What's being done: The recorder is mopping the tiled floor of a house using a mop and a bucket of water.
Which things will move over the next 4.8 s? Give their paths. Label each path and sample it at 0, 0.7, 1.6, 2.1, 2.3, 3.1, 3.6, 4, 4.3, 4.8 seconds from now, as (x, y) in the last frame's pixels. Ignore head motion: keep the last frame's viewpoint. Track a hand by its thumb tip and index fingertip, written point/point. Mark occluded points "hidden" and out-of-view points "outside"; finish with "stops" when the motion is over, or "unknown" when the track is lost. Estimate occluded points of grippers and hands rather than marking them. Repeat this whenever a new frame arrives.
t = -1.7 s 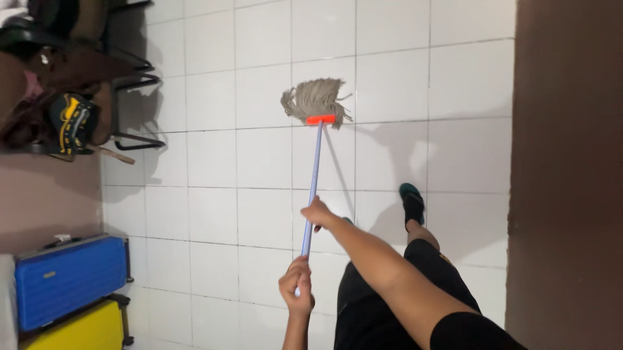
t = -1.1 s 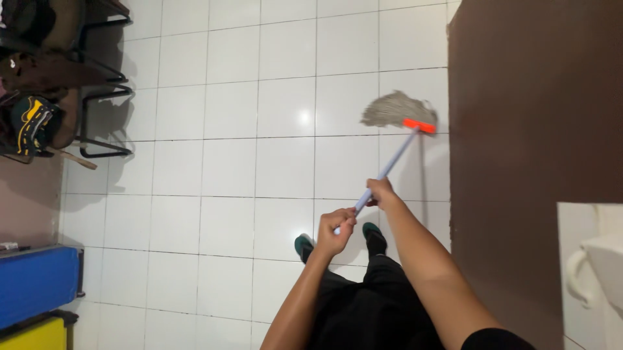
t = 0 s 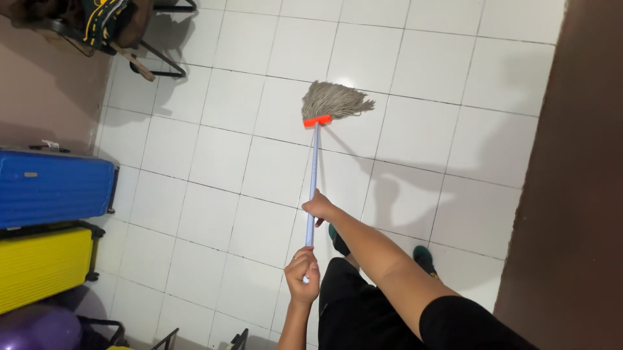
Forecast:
string mop with orange clamp and pale blue handle: (317, 122) (569, 202) (296, 233) (397, 270) (467, 293) (363, 335) outside outside outside outside
left hand: (311, 263)/(307, 276) (476, 306)/(465, 314) outside outside outside outside outside outside outside outside
right hand: (303, 207)/(313, 195) (458, 239)/(459, 239) (284, 301)/(292, 283) (352, 307)/(355, 300) (397, 320)/(399, 313) outside/(341, 348) outside outside outside outside

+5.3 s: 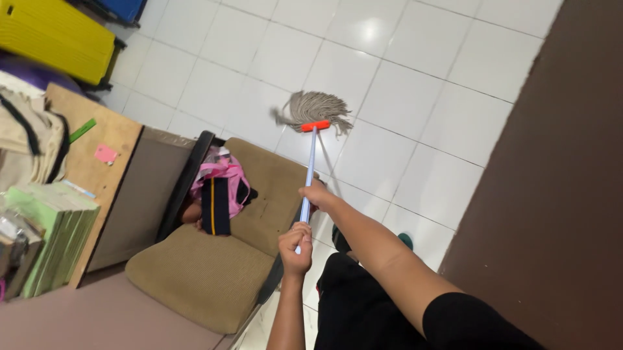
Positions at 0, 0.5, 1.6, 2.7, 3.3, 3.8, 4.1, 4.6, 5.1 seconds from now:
string mop with orange clamp and pale blue handle: (315, 127) (490, 176) (340, 193) (389, 274) (368, 202) (389, 112) (395, 70) (413, 28) (422, 6)
left hand: (307, 236)/(303, 245) (436, 268)/(431, 271) (333, 322)/(330, 326) outside (372, 331)/(364, 338) (408, 211)/(404, 218) (420, 147)/(415, 155) (416, 108)/(414, 115) (435, 76)/(436, 81)
right hand: (299, 193)/(302, 189) (420, 212)/(421, 211) (322, 243)/(324, 238) (337, 299)/(341, 297) (353, 251)/(356, 249) (381, 181)/(381, 177) (403, 135)/(404, 130) (410, 94)/(400, 89) (398, 103)/(397, 95)

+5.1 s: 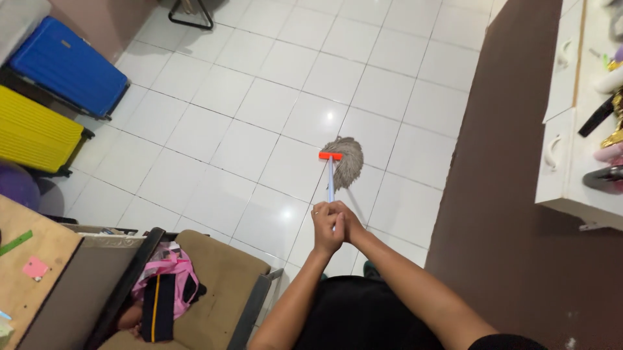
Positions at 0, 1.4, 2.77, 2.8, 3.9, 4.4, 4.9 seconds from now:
string mop with orange clamp and pale blue handle: (331, 157) outside outside outside outside outside outside
left hand: (341, 215)/(343, 218) (359, 22)/(358, 28) outside outside outside outside outside
right hand: (323, 224)/(322, 216) (345, 62)/(344, 59) outside outside outside outside outside

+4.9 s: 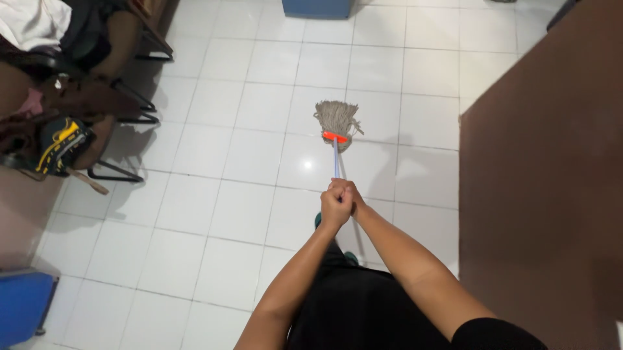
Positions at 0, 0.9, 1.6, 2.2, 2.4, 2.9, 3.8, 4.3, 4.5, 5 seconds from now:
string mop with orange clamp and pale blue handle: (335, 138) (299, 324) outside outside outside outside outside outside outside outside
left hand: (348, 189)/(342, 203) outside outside outside outside outside outside outside outside outside
right hand: (332, 189)/(332, 195) outside outside outside outside outside outside outside outside outside

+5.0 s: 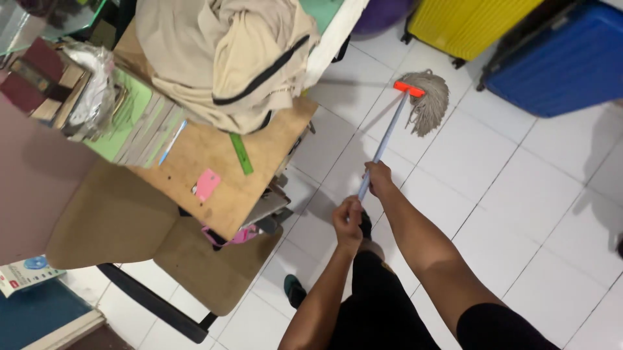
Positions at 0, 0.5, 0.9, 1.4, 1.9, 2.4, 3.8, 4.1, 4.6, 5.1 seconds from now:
string mop with orange clamp and pale blue handle: (408, 90) (370, 44) (329, 75) (402, 101) (311, 156) (375, 203) (405, 289) (361, 289) (320, 318) outside
left hand: (358, 203)/(361, 211) (324, 170)/(338, 178) (297, 220)/(313, 232) (332, 220)/(335, 238) (296, 290)/(306, 302) (325, 323)/(325, 342) outside outside outside outside
right hand: (366, 161)/(367, 162) (337, 136)/(339, 137) (306, 176)/(310, 175) (352, 184)/(355, 186) (300, 230)/(304, 229) (336, 259)/(341, 255) (338, 333)/(350, 328) (307, 336)/(320, 327) outside outside

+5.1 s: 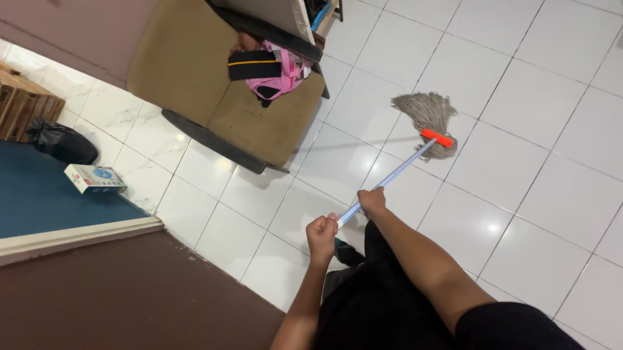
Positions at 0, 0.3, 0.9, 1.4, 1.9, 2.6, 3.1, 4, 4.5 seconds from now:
string mop with orange clamp and pale blue handle: (436, 139) (362, 122) (315, 152) (348, 198) (267, 177) (306, 237) (271, 189) (216, 291) (180, 201)
left hand: (331, 218)/(327, 234) (296, 242)/(297, 262) (234, 256)/(233, 276) (227, 243)/(231, 257) (173, 245)/(169, 266) (192, 212)/(192, 220) (128, 155)/(115, 167) (136, 195)/(123, 194) (77, 143)/(64, 144)
right hand: (360, 191)/(377, 191) (316, 204)/(334, 192) (267, 220)/(293, 206) (278, 223)/(306, 222) (221, 218)/(229, 221) (255, 211)/(261, 220) (207, 161)/(219, 168) (203, 214)/(212, 227) (156, 155)/(168, 161)

